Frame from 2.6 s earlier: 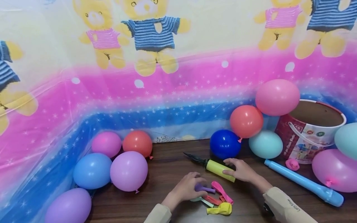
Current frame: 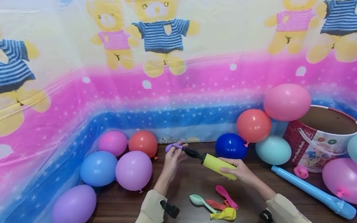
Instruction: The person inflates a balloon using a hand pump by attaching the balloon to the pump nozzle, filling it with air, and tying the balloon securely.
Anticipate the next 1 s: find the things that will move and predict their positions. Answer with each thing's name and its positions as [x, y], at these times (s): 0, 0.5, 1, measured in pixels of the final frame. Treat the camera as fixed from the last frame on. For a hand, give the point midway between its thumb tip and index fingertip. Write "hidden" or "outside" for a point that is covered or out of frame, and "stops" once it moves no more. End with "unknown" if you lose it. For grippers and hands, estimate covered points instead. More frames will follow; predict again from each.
yellow hand pump with black nozzle: [215, 165] [203, 166] [206, 167]
purple balloon: [172, 147] [165, 144] [154, 141]
left hand: [179, 144] [167, 139] [158, 139]
right hand: [214, 160] [202, 163] [204, 161]

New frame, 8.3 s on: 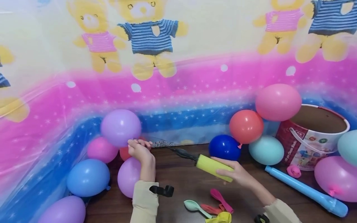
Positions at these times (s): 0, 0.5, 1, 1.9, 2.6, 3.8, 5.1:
yellow hand pump with black nozzle: [210, 166] [215, 176] [209, 179] [215, 184] stops
purple balloon: [121, 128] [135, 121] [145, 119] [154, 114] [159, 123] [200, 166] [203, 153]
left hand: [134, 139] [143, 139] [155, 140] [163, 137] [161, 145] [178, 146] [181, 143]
right hand: [208, 161] [215, 174] [199, 172] [165, 148] [196, 143] [181, 144] [185, 144]

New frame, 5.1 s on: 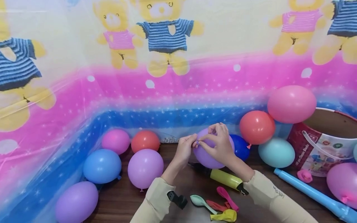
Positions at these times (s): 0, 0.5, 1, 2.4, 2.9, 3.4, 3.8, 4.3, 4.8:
purple balloon: [213, 149] [214, 155] [216, 93] [199, 156] [189, 155] [172, 150] [174, 153] stops
mint green balloon: [199, 201] [199, 201] [199, 201] [199, 201] [199, 201] [199, 201] [199, 201] [199, 202] [203, 194]
right hand: [195, 140] [195, 141] [221, 114] [199, 127] [200, 139] [209, 154] [213, 163] [215, 173] [217, 174]

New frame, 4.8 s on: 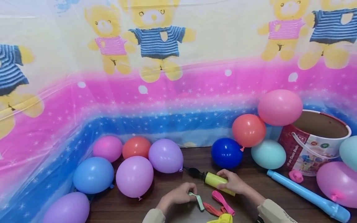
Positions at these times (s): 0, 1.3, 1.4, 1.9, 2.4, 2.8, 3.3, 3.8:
yellow hand pump with black nozzle: [216, 181] [224, 175] [225, 175] [229, 174] [228, 172] [218, 168] [213, 168] [203, 169]
mint green balloon: [198, 199] [177, 159] [178, 161] [181, 166] [181, 169] [178, 147] [173, 141] [161, 141]
left hand: [192, 194] [177, 159] [177, 161] [180, 165] [183, 162] [175, 148] [177, 139] [168, 135]
right hand: [212, 178] [221, 170] [221, 170] [223, 169] [222, 165] [215, 160] [209, 160] [200, 162]

